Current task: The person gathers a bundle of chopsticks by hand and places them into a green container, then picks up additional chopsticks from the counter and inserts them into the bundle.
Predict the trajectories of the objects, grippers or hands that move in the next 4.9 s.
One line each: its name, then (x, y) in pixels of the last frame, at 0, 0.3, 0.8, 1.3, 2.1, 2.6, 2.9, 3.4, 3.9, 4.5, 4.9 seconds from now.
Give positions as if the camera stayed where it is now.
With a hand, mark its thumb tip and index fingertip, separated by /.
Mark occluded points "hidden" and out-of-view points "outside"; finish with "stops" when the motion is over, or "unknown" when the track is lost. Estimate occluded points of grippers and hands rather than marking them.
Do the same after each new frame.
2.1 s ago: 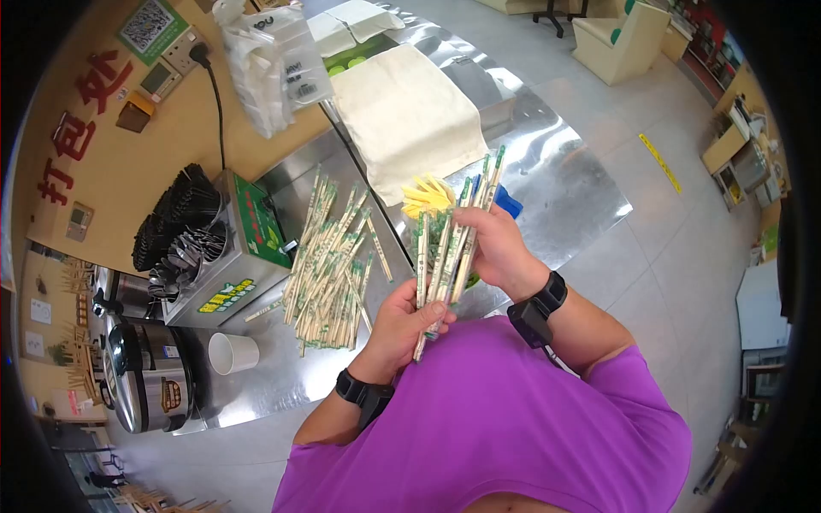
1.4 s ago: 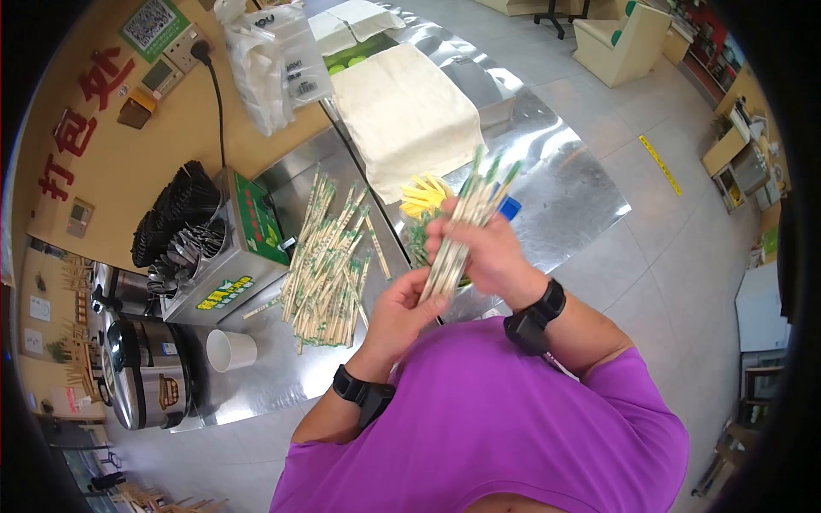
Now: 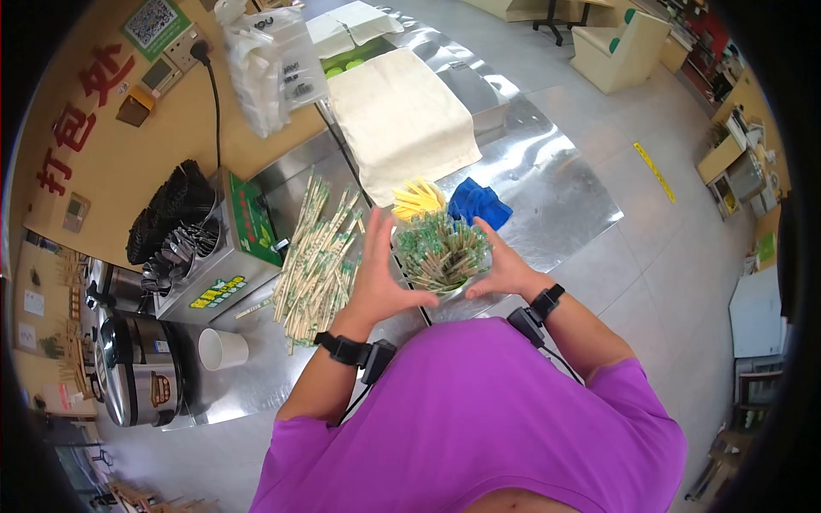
handful of wrapped chopsticks: hidden hidden hidden hidden hidden hidden hidden (298, 280) (326, 287) (362, 288) (408, 294)
large bundle of green-tipped wrapped chopsticks: (441, 250) (426, 247) (430, 249) (416, 246) stops
left hand: (435, 299)/(398, 221) (451, 293)/(429, 235) (438, 287)/(400, 233) (332, 317)/(295, 288) (306, 333)/(290, 315) (308, 336)/(294, 328) (333, 313)/(291, 297) (310, 300)/(303, 288) (344, 308)/(342, 293) (387, 338)/(383, 324) (389, 344)/(393, 335)
right hand: (467, 300)/(477, 219) (438, 297)/(435, 210) (451, 287)/(458, 218) (488, 266)/(500, 240) (481, 266)/(497, 240) (484, 270)/(498, 241) (480, 271)/(496, 240) (486, 268)/(497, 240) (483, 267)/(497, 240) (487, 270)/(499, 245) (526, 223)/(521, 216)

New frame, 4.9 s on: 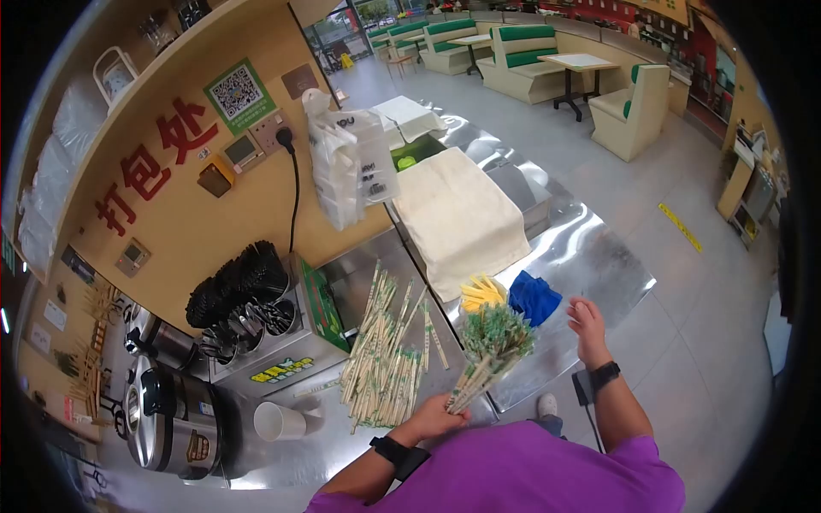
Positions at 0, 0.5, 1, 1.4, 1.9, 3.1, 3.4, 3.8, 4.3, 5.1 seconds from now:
handful of wrapped chopsticks: (480, 376) (504, 356) (504, 330) (507, 326) (515, 329) (520, 344) (525, 347) (559, 288) (548, 307) (535, 346)
wrapped chopstick pair: hidden hidden hidden hidden hidden hidden (510, 332) (450, 348) hidden hidden
left hand: (463, 420)/(465, 412) (517, 378)/(515, 365) (499, 384)/(483, 351) (482, 384)/(473, 361) (489, 378)/(493, 362) (482, 359)/(486, 349) (455, 347)/(460, 342) (413, 353)/(413, 351) (489, 349)/(482, 342) (537, 381)/(537, 362)
right hand: (577, 305)/(572, 299) (503, 361)/(521, 352) (515, 256)/(520, 277) (531, 234)/(532, 254) (549, 243)/(545, 259) (554, 305)/(553, 305) (558, 305)/(561, 299) (600, 265)/(601, 268) (594, 278)/(598, 280) (544, 296)/(539, 275)

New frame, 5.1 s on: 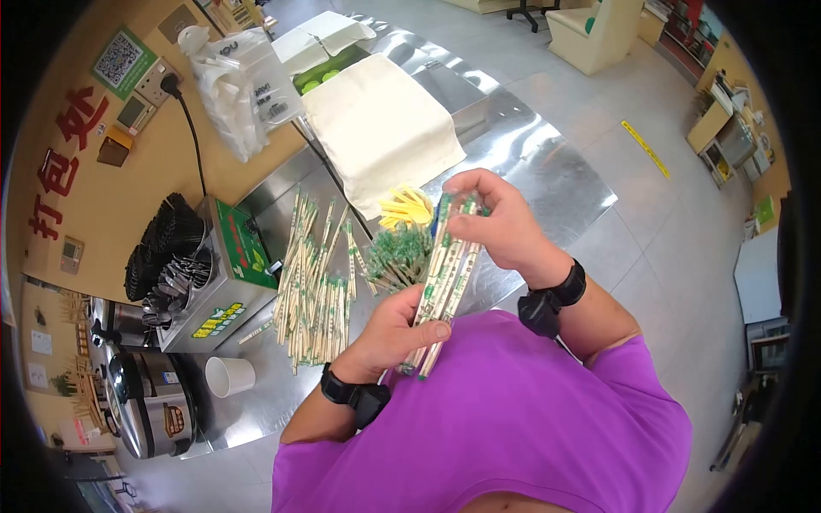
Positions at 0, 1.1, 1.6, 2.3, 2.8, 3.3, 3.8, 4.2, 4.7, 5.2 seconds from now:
handful of wrapped chopsticks: (443, 282) (441, 272) (451, 274) (431, 258) hidden hidden hidden hidden hidden hidden
large bundle of green-tipped wrapped chopsticks: (400, 255) (400, 255) (400, 255) (400, 255) (400, 255) (433, 238) (435, 239) (435, 239) (435, 239) (430, 234)
left hand: (450, 327)/(454, 298) (435, 307)/(440, 289) (446, 315)/(450, 296) (388, 304)/(379, 285) (414, 310)/(352, 253) (450, 271)/(412, 219) (456, 277)/(410, 206) (452, 272)/(413, 212) (439, 262)/(396, 210) (458, 270)/(422, 212)
right hand: (447, 216)/(445, 188) (458, 235)/(450, 232) (451, 243)/(438, 231) (431, 251)/(431, 244) (422, 289)/(410, 225) (435, 285)/(445, 201) (434, 230)/(433, 211) (424, 240)/(434, 217) (466, 226)/(470, 185) (423, 276)/(429, 196)

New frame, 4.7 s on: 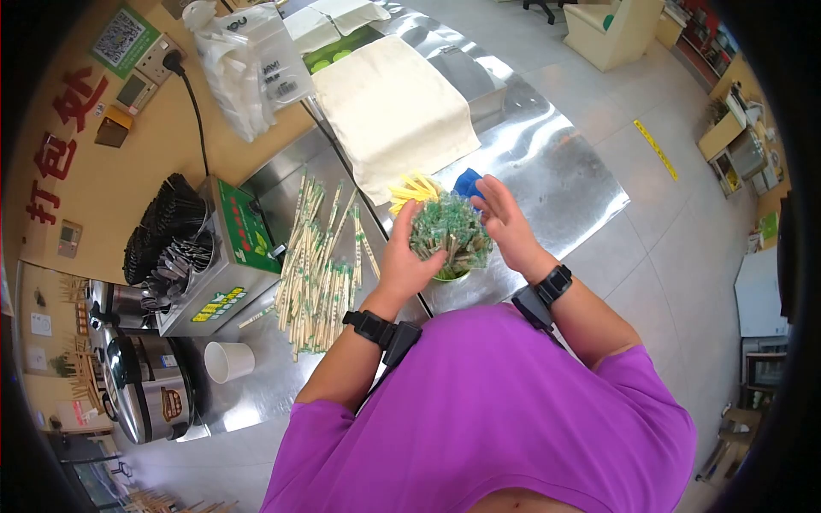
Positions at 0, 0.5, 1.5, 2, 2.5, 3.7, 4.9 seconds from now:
left hand: (452, 257)/(410, 199) (471, 265)/(437, 203) (473, 260)/(448, 208) (472, 264)/(446, 213) (477, 266)/(456, 220) (438, 281)/(398, 234) (444, 260)/(430, 254)
right hand: (484, 222)/(487, 178) (435, 271)/(445, 187) (446, 263)/(448, 196) (455, 275)/(445, 207) (445, 273)/(435, 214) (501, 196)/(506, 175) (486, 268)/(490, 247)

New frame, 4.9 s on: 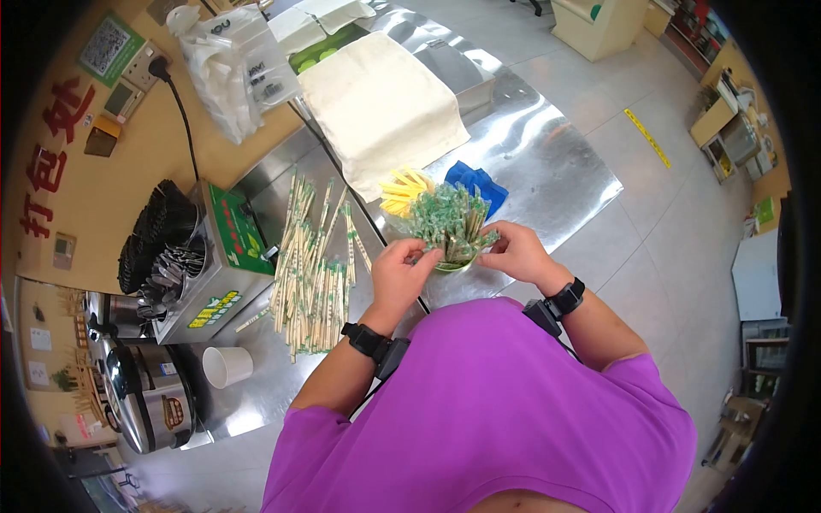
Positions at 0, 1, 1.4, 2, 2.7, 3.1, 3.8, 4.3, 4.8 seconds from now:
a few wrapped chopsticks: hidden (399, 259) (404, 258) (406, 260) (423, 261) (419, 262) (429, 263) (426, 264) (423, 260)
left hand: (436, 254)/(422, 248) (421, 253)/(409, 241) (420, 256)/(415, 248) (425, 261)/(420, 247) (443, 259)/(433, 246) (436, 257)/(430, 251) (456, 259)/(441, 256) (440, 262)/(435, 256) (446, 253)/(438, 243)
right hand: (480, 260)/(483, 238) (486, 264)/(495, 250) (487, 265)/(494, 251) (481, 272)/(490, 253) (457, 283)/(466, 241) (459, 234)/(471, 209) (477, 249)/(490, 237) (477, 247)/(487, 230) (476, 248)/(485, 231)

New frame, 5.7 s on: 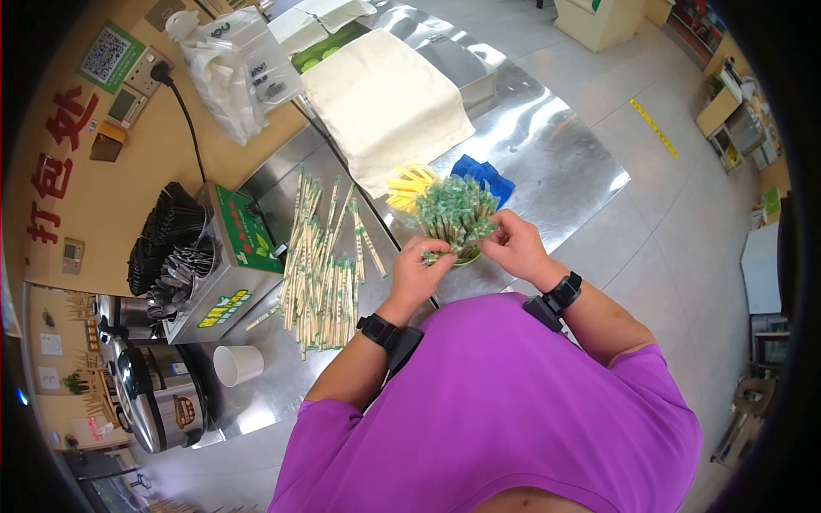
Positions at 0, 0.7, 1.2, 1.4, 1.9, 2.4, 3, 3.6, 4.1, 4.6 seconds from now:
a few wrapped chopsticks: (431, 258) (431, 257) (425, 257) (426, 257) (426, 255) (433, 255) (440, 255) (444, 259) (452, 255) (443, 258)
right hand: (484, 242)/(490, 230) (480, 242)/(489, 231) (482, 244)/(489, 232) (482, 244)/(490, 232) (481, 245)/(490, 233) (479, 244)/(489, 235) (495, 257)/(497, 241) (469, 262)/(467, 240) (469, 257)/(465, 251) (470, 257)/(466, 253)

